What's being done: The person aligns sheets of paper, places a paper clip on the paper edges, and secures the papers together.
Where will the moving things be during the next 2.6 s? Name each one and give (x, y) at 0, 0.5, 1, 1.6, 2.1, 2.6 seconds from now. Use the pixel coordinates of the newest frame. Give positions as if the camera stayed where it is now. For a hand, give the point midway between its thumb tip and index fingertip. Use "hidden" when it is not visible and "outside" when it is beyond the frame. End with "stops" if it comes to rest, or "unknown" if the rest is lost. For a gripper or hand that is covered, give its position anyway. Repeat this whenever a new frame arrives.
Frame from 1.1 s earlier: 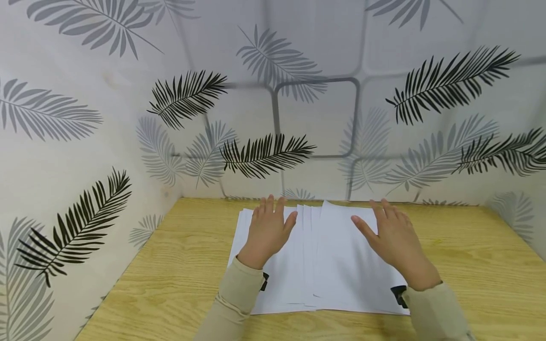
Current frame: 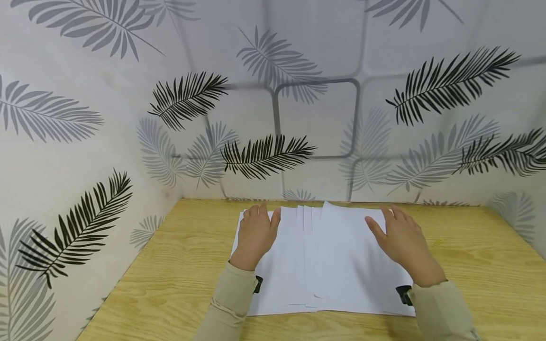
left hand: (273, 205) (268, 208) (260, 212) (252, 217) (247, 222) (246, 227)
right hand: (367, 209) (371, 214) (375, 220) (378, 227) (381, 234) (383, 237)

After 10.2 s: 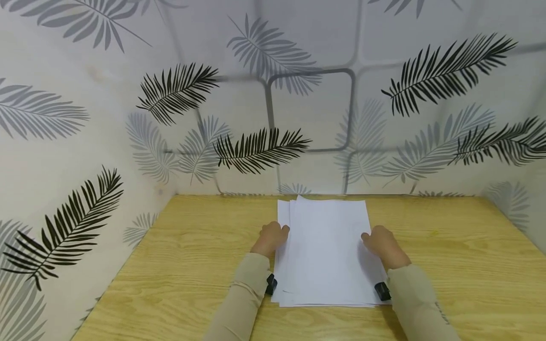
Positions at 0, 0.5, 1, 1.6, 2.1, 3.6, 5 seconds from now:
stack of white paper sheets: (327, 251) (325, 251) (325, 251) (326, 252) (327, 249) (324, 251) (328, 213)
left hand: (283, 224) (288, 225) (288, 224) (289, 222) (291, 222) (285, 223) (288, 195)

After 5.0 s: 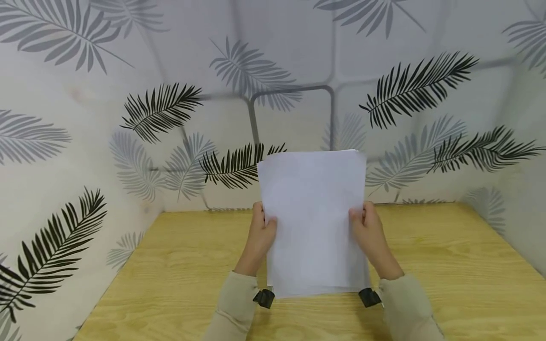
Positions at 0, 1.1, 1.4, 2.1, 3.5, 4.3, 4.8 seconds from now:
stack of white paper sheets: (314, 224) (314, 207) (312, 208) (312, 208) (313, 210) (315, 216) (319, 236)
left hand: (274, 207) (277, 204) (278, 207) (275, 203) (273, 184) (275, 189) (278, 194)
right hand: (349, 207) (347, 201) (345, 202) (343, 202) (347, 185) (349, 187) (350, 195)

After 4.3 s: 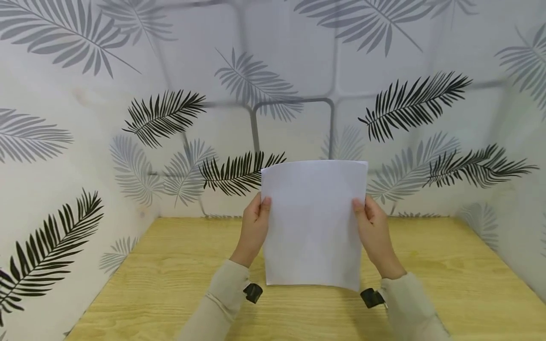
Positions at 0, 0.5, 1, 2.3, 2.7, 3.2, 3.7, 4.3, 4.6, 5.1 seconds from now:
stack of white paper sheets: (313, 224) (317, 244) (321, 262) (325, 280) (325, 282) stops
left hand: (274, 197) (277, 201) (282, 220) (280, 233) stops
right hand: (347, 196) (348, 204) (351, 217) (355, 250) (360, 249) (399, 240) (407, 243) stops

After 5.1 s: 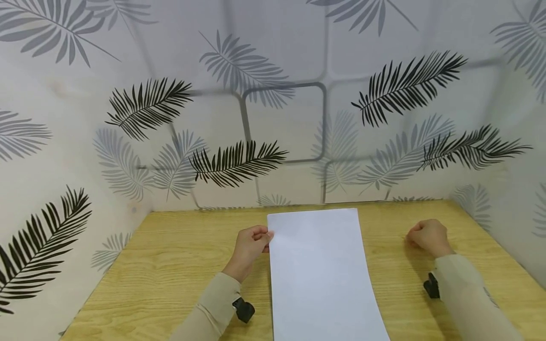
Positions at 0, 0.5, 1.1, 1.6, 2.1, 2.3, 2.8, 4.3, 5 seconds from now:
small yellow paper clip: (406, 238) (401, 232) (389, 222) (377, 209) (372, 210) (372, 210) (372, 210) (352, 206) (326, 204)
right hand: (400, 232) (393, 227) (383, 216) (373, 212) (369, 213) (369, 213) (365, 208) (349, 201) (325, 199)

